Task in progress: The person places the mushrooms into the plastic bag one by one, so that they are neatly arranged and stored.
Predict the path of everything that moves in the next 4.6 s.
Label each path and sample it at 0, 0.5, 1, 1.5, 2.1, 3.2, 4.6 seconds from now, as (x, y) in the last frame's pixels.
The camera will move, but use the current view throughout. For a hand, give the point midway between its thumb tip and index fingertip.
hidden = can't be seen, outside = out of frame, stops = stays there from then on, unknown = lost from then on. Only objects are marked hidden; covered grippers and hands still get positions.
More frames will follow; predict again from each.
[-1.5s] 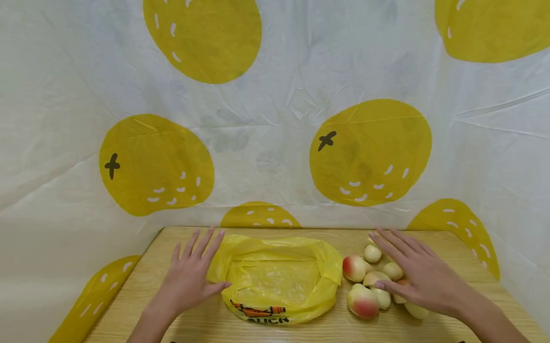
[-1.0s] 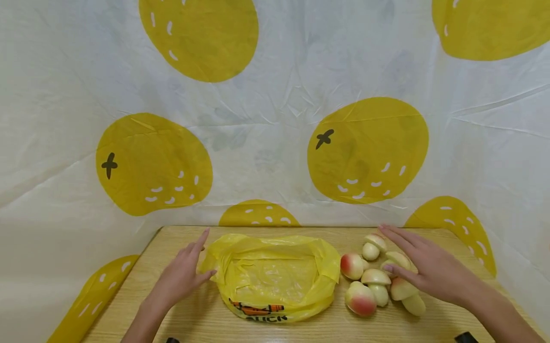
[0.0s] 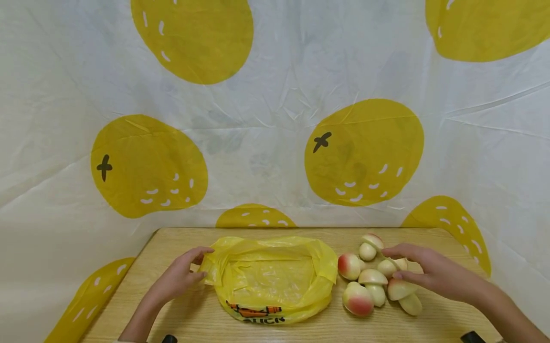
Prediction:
cream toy mushroom with red-tipped cap: (358, 299) (358, 299) (358, 299) (348, 298) (346, 305) (344, 321) (353, 314)
right hand: (395, 267) (379, 283) (369, 290) (358, 298) (351, 303) (344, 320) (353, 314)

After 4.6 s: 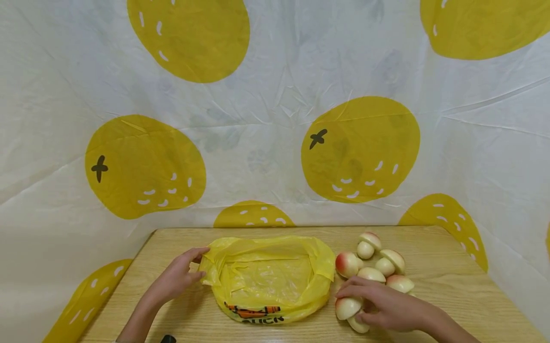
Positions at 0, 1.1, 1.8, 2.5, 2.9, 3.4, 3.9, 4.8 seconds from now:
cream toy mushroom with red-tipped cap: (352, 313) (353, 313) (352, 309) (348, 299) (348, 285) (336, 266) (317, 254) (281, 237)
right hand: (351, 312) (352, 312) (352, 310) (352, 300) (353, 285) (339, 265) (320, 253) (283, 235)

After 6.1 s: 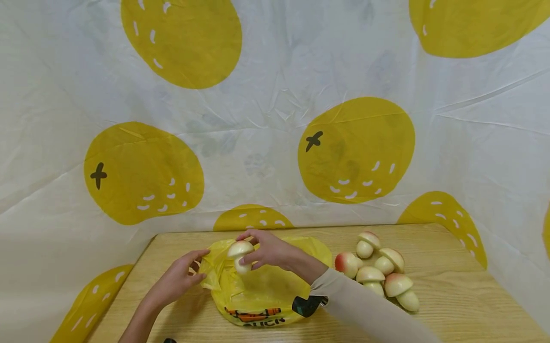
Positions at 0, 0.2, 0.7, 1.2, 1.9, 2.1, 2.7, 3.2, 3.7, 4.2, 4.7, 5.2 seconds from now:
cream toy mushroom with red-tipped cap: (241, 255) (239, 261) (234, 271) (233, 270) (240, 269) stops
right hand: (241, 254) (239, 260) (236, 268) (237, 267) (245, 264) (246, 264) (253, 267) (273, 266) (299, 260) (321, 254) (338, 248) (346, 253)

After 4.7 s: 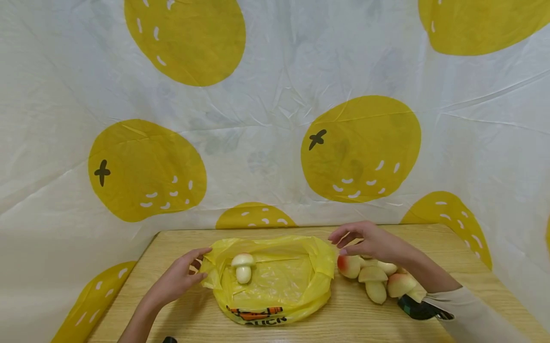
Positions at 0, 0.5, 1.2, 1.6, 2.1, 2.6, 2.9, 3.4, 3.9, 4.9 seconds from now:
cream toy mushroom with red-tipped cap: (350, 266) (350, 266) (348, 262) (347, 260) (346, 255) (345, 255) (348, 254) (347, 254) (347, 255) (343, 248)
right hand: (341, 247) (349, 253) (351, 260) (351, 259) (350, 254) (349, 251) (350, 248) (348, 251) (347, 251) (342, 246)

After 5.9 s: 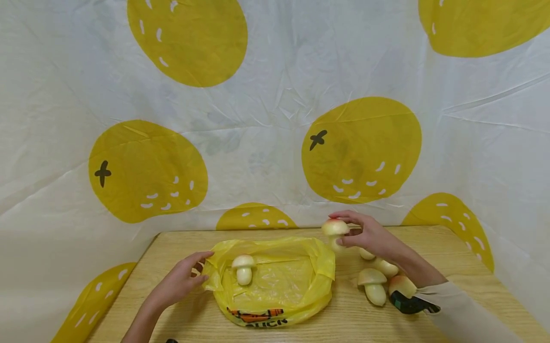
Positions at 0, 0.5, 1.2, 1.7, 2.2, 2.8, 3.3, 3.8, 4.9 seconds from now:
cream toy mushroom with red-tipped cap: (336, 233) (327, 232) (300, 234) (285, 237) (271, 246) (263, 253) (266, 260) (268, 266) (270, 267)
right hand: (338, 230) (330, 230) (302, 232) (287, 235) (272, 245) (263, 250) (268, 257) (269, 262) (274, 260)

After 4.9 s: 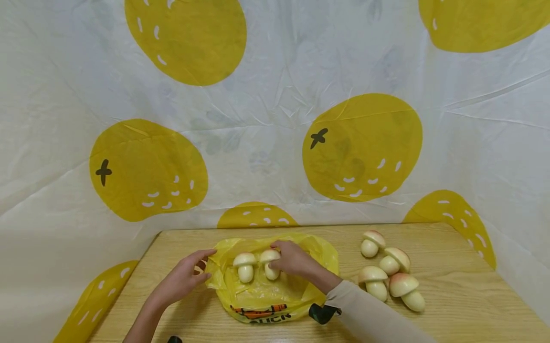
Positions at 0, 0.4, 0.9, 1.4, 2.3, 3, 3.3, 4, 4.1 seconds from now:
cream toy mushroom with red-tipped cap: (372, 244) (372, 244) (372, 244) (372, 244) (372, 244) (372, 244) (372, 244) (360, 240) (358, 240)
right hand: (275, 258) (276, 260) (290, 255) (310, 242) (342, 229) (366, 227) (373, 231) (369, 239) (368, 239)

